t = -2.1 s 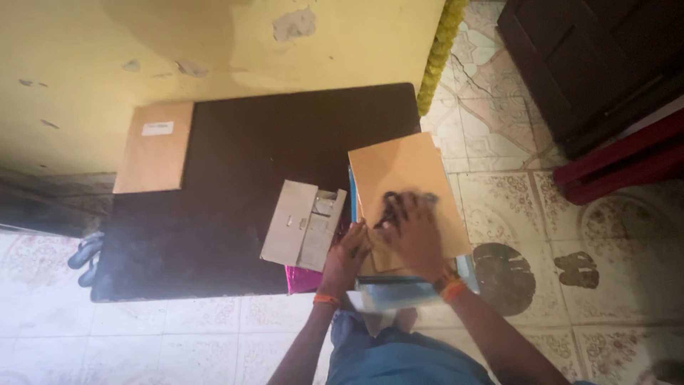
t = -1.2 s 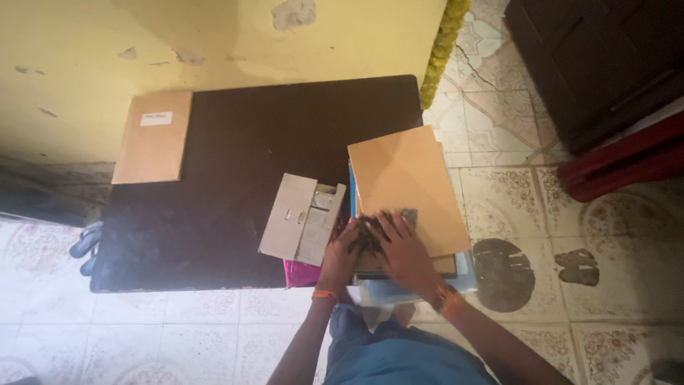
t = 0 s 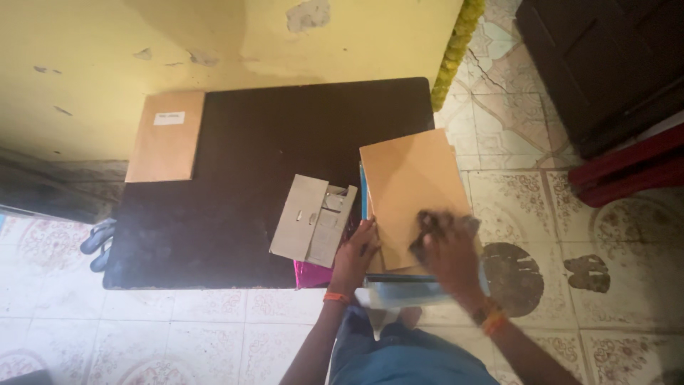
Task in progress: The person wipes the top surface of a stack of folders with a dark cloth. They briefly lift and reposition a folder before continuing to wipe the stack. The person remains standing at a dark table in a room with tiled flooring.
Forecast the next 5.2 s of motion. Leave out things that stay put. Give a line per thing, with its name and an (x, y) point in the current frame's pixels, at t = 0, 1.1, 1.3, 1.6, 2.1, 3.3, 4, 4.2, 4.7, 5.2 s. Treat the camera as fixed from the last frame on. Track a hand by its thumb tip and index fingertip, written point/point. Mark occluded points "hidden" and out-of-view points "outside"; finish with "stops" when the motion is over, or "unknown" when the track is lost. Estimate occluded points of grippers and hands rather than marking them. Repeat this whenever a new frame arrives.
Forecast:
dark patterned cloth: (436, 230) (377, 192) (378, 158) (420, 156) (403, 255) (218, 272) (232, 251) (237, 243) (257, 249) (257, 249)
brown folder with white label: (417, 199) (417, 199) (417, 199) (417, 199) (417, 199) (417, 199) (417, 199) (417, 199) (419, 200) (391, 185)
left hand: (377, 246)/(374, 225) (376, 246)/(375, 229) (379, 249)/(378, 230) (380, 247)/(377, 228) (380, 245)/(378, 229) (247, 278)/(246, 267) (232, 253)/(233, 255) (251, 234)/(259, 232) (415, 224)/(407, 213) (408, 202)/(407, 179)
right hand: (425, 242)/(430, 220) (373, 211)/(369, 189) (365, 174)/(368, 155) (424, 149)/(429, 130) (402, 264)/(397, 241) (258, 272)/(247, 263) (321, 231)/(321, 227) (411, 211)/(415, 202) (464, 204)/(470, 206) (415, 215)/(419, 201)

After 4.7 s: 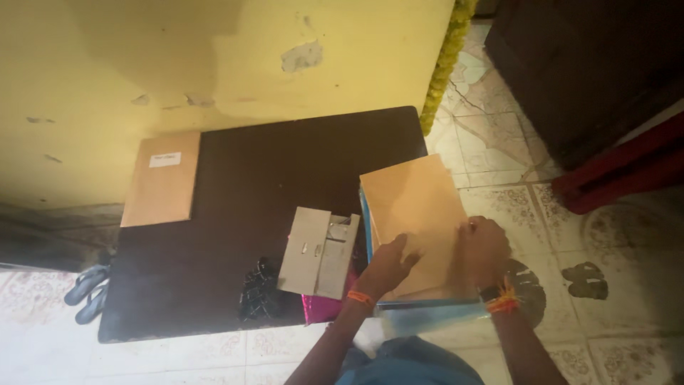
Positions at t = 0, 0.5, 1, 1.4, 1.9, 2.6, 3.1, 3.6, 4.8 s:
brown folder with white label: (419, 227) (391, 216) (373, 221) (287, 251) (206, 255) (191, 249) (162, 211) (141, 177) (137, 163)
left hand: (419, 252)/(409, 241) (411, 232)/(406, 209) (329, 222)/(329, 207) (212, 262)/(224, 243) (140, 287)/(130, 260) (127, 260)/(134, 254) (105, 223)/(109, 217) (94, 184)/(93, 178) (91, 197)/(93, 188)
right hand: (463, 227)/(468, 228) (419, 245)/(422, 230) (394, 252)/(395, 243) (331, 241)/(326, 236) (238, 249)/(248, 225) (209, 224)/(216, 222) (183, 196)/(191, 188) (159, 167)/(166, 154) (145, 190)/(163, 179)

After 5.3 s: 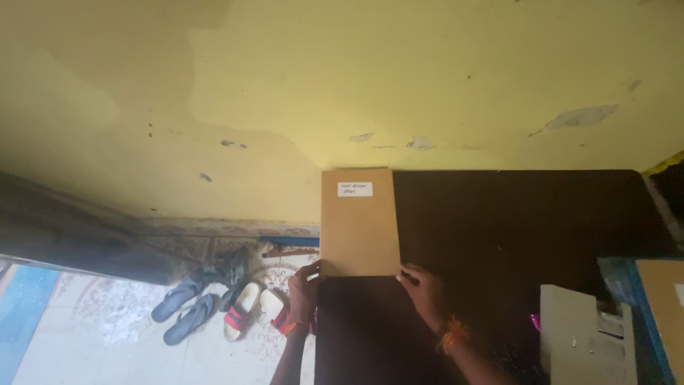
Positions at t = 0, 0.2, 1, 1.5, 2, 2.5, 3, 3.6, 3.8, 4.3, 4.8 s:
dark patterned cloth: hidden (521, 381) (521, 381) (521, 381) (521, 381) (521, 381) outside outside outside (661, 379) outside
left hand: (320, 276)/(319, 262) (318, 276)/(320, 262) (325, 274)/(321, 266) (367, 217)/(369, 207) (424, 231)/(451, 234) (445, 303)/(455, 301) (504, 352)/(497, 346) outside/(530, 384) (528, 383)/(527, 373) (624, 365)/(630, 348) (641, 321)/(678, 311)
right hand: (398, 277)/(401, 266) (400, 280)/(402, 272) (401, 281)/(402, 274) (423, 229)/(431, 215) (545, 251)/(495, 236) outside/(527, 356) (533, 373)/(525, 359) outside/(576, 384) outside outside/(668, 376) (681, 374)/(661, 348)

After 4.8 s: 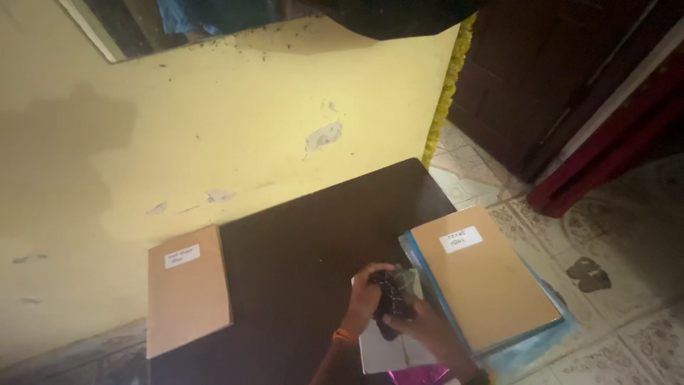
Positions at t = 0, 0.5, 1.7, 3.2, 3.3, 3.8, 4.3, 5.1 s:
dark patterned cloth: (392, 301) (437, 285) (539, 305) (538, 309) (536, 306) (505, 306) (484, 318) (486, 296)
left hand: (374, 288)/(391, 269) (421, 289)/(418, 279) (459, 302)/(457, 292) (452, 302)/(452, 292) (451, 302)/(452, 292) (453, 300)/(452, 290) (441, 299)/(446, 288) (455, 304)/(456, 292)
right hand: (390, 320)/(388, 303) (452, 288)/(450, 284) (525, 334)/(524, 298) (509, 324)/(525, 297) (504, 313)/(531, 288) (489, 327)/(499, 293) (472, 344)/(471, 311) (471, 318)/(465, 285)

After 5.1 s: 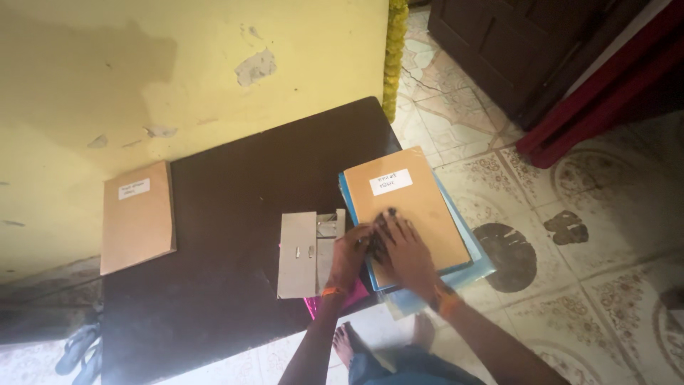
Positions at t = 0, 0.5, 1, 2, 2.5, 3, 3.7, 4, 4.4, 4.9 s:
dark patterned cloth: (382, 233) (393, 253) (378, 225) (403, 253) (396, 242) (418, 229) (419, 230) (389, 250) (417, 225) (390, 256)
left hand: (368, 241)/(371, 229) (359, 244)/(360, 233) (354, 243)/(358, 234) (360, 243)/(359, 235) stops
right hand: (379, 255)/(379, 223) (385, 281)/(393, 240) (363, 254)/(375, 209) (394, 269)/(412, 235) (392, 261)/(395, 231) (408, 245)/(417, 217) (395, 252)/(421, 211) (374, 281)/(391, 233) (399, 251)/(418, 201) (391, 278)/(386, 241)

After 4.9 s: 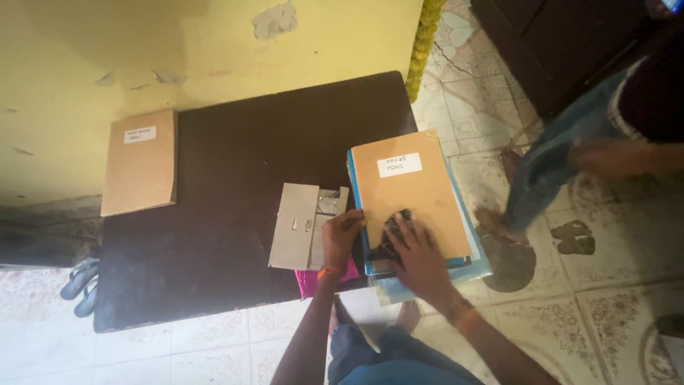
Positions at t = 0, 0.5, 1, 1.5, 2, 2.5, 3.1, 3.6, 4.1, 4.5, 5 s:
dark patterned cloth: (391, 240) (393, 210) (427, 208) (391, 240) (397, 218) (423, 213) (420, 231) (389, 244) (396, 230) (430, 222) (385, 242)
right hand: (389, 262)/(390, 224) (381, 227)/(396, 193) (405, 225)/(434, 189) (384, 260)/(391, 228) (387, 229)/(403, 198) (406, 223)/(430, 194) (408, 239)/(427, 211) (388, 258)/(394, 231) (399, 247)/(402, 217) (431, 244)/(425, 217) (391, 268)/(384, 244)

